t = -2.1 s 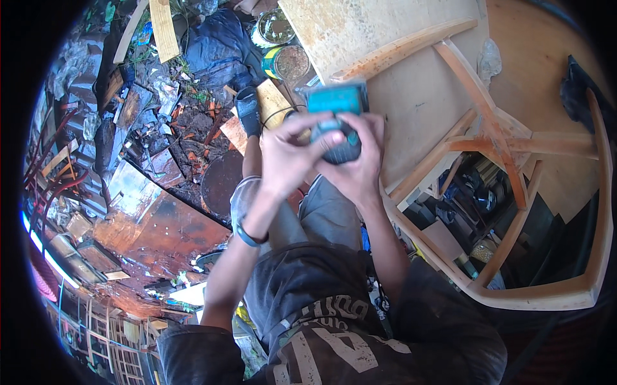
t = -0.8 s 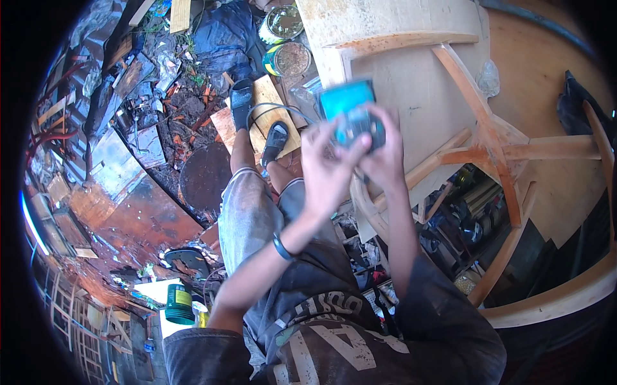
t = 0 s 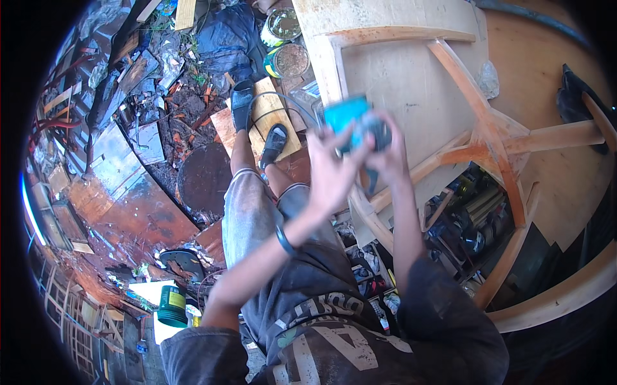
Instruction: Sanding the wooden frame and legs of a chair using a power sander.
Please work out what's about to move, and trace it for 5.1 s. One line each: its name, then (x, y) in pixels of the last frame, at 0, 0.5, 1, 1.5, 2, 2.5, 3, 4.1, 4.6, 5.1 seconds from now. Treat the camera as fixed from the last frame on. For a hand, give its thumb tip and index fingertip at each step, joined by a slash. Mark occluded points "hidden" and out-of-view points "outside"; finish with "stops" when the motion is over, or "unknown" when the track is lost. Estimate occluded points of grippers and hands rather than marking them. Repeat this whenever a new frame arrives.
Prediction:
teal power sander: (356, 123) (349, 79) (359, 169) (335, 56) (356, 180) (319, 34) (337, 173) (313, 96) (322, 124) (293, 25)
left hand: (372, 145)/(354, 129) (363, 93)/(350, 83) (369, 190)/(356, 173) (332, 59)/(333, 59) (361, 202)/(355, 183) (299, 35)/(310, 31) (319, 186)/(323, 174) (275, 98)/(289, 87) (292, 128)/(303, 116) (254, 20)/(275, 16)
right hand: (355, 153)/(366, 119) (343, 99)/(359, 67) (354, 194)/(367, 163) (320, 81)/(340, 43) (350, 206)/(363, 178) (300, 63)/(326, 31) (316, 192)/(334, 170) (277, 113)/(301, 87) (292, 144)/(312, 116) (257, 47)/(282, 18)

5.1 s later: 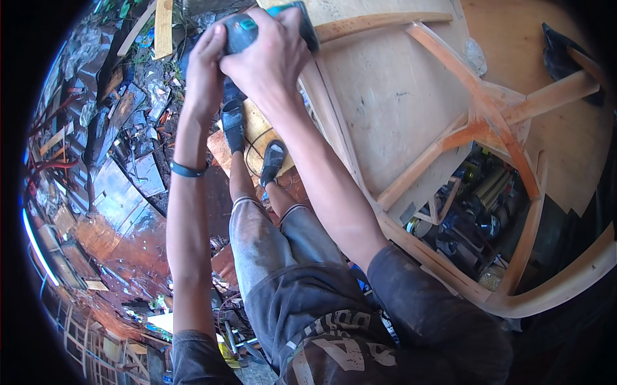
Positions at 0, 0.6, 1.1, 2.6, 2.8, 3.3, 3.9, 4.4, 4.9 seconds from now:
teal power sander: (262, 29) (348, 195) (326, 145) (290, 62) (289, 67) (358, 225) (353, 234) (363, 237) (381, 249)
left hand: (223, 31)/(244, 24) (330, 210)/(334, 197) (304, 161)/(308, 147) (272, 52)/(284, 47) (267, 62)/(280, 56) (335, 191)/(340, 178) (295, 48)/(295, 17) (311, 84)/(315, 63) (286, 209)/(279, 192)
right hand: (231, 57)/(250, 24) (325, 220)/(340, 194) (300, 179)/(321, 146) (277, 83)/(298, 42) (277, 94)/(299, 48) (351, 248)/(364, 226) (346, 255)/(360, 231) (355, 259)/(374, 236) (369, 271)/(390, 254)

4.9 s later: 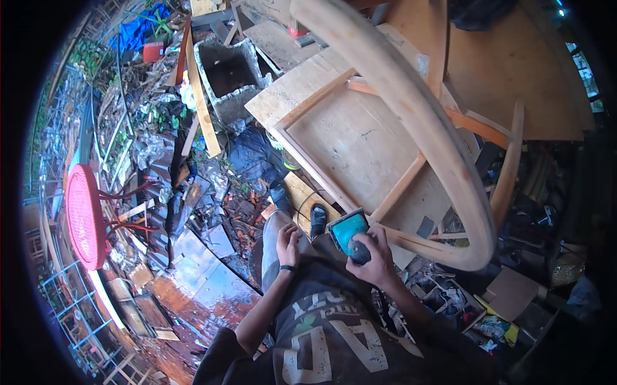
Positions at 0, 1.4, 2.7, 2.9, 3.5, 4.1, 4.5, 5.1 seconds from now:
teal power sander: (352, 237) (407, 277) (406, 54) (357, 39) outside outside outside outside
left hand: (296, 228)/(293, 220) (301, 9)/(316, 19) outside/(344, 17) outside/(344, 19) outside/(360, 8) outside/(375, 4) outside outside
right hand: (353, 258)/(357, 237) (377, 329)/(427, 314) (463, 149)/(439, 25) (414, 107)/(381, 8) (292, 9)/outside outside (286, 8)/outside outside

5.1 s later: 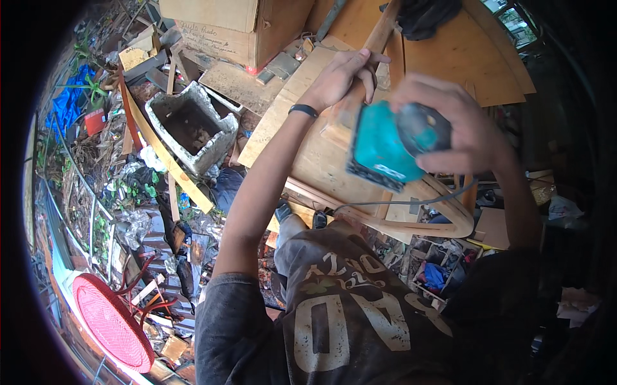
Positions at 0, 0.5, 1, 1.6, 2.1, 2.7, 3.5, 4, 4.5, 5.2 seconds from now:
teal power sander: (397, 141) (368, 146) (339, 149) (364, 172) (366, 179) (385, 192) (454, 223) (420, 188) (469, 239) (468, 228)
left hand: (366, 49)/(383, 64) (374, 52)/(395, 63) (374, 55)/(389, 48) (379, 50)/(403, 59) (379, 51)/(403, 58) (383, 44)/(406, 50) (379, 45)/(399, 49) (349, 35)/(363, 34) (352, 42)/(360, 32) (352, 34)/(362, 31)
right hand: (426, 159)/(403, 112) (398, 162)/(365, 113) (381, 185)/(355, 138) (370, 214)/(348, 183) (364, 219)/(344, 188) (364, 212)/(349, 194) (436, 247)/(435, 238) (385, 225)/(385, 218) (453, 260)/(460, 254) (452, 242)/(457, 241)

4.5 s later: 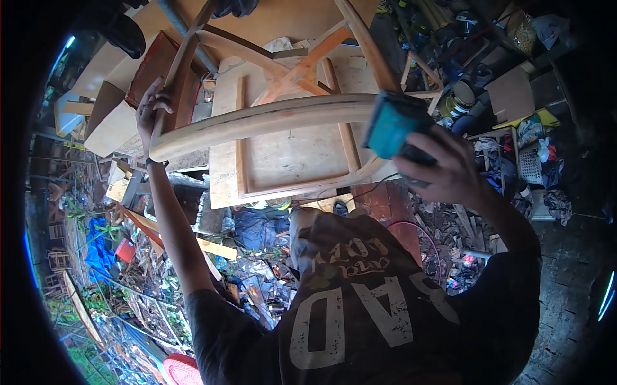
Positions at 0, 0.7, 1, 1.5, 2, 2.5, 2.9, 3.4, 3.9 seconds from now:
teal power sander: (402, 133) (356, 125) (407, 130) (168, 161) (418, 113) (203, 131) (412, 113) (255, 106) (432, 102)
left hand: (151, 98)/(161, 79) (152, 90)/(164, 74) (151, 85)/(166, 70) (150, 81)/(170, 68) (147, 86)/(170, 69) (137, 102)/(155, 88) (142, 101)/(160, 85) (147, 95)/(155, 81) (138, 97)/(153, 82)
right hand: (407, 173)/(393, 163) (358, 158)/(338, 156) (416, 161)/(399, 153) (215, 159)/(164, 145) (434, 130)/(409, 95) (203, 134)/(163, 124) (435, 132)/(399, 98) (251, 120)/(203, 92) (448, 127)/(426, 87)

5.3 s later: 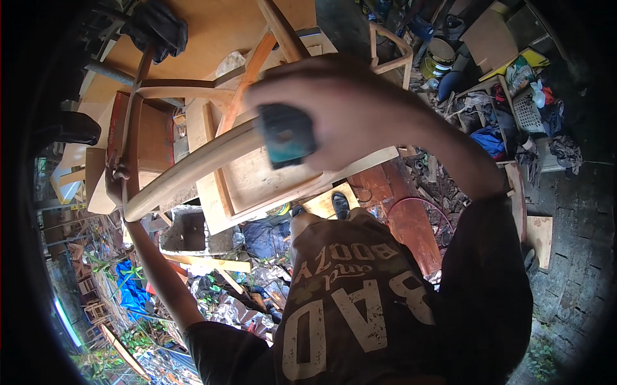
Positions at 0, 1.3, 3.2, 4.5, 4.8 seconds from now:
teal power sander: (286, 133) (375, 128) (396, 109) (343, 115) (321, 118)
left hand: (108, 170)/(116, 153) (116, 167)/(118, 150) (109, 246)/(110, 233) (133, 230)/(132, 227) (131, 225)/(133, 218)
right hand: (311, 151)/(269, 118) (387, 157)/(383, 130) (434, 131)/(408, 79) (376, 129)/(345, 83) (369, 144)/(310, 92)

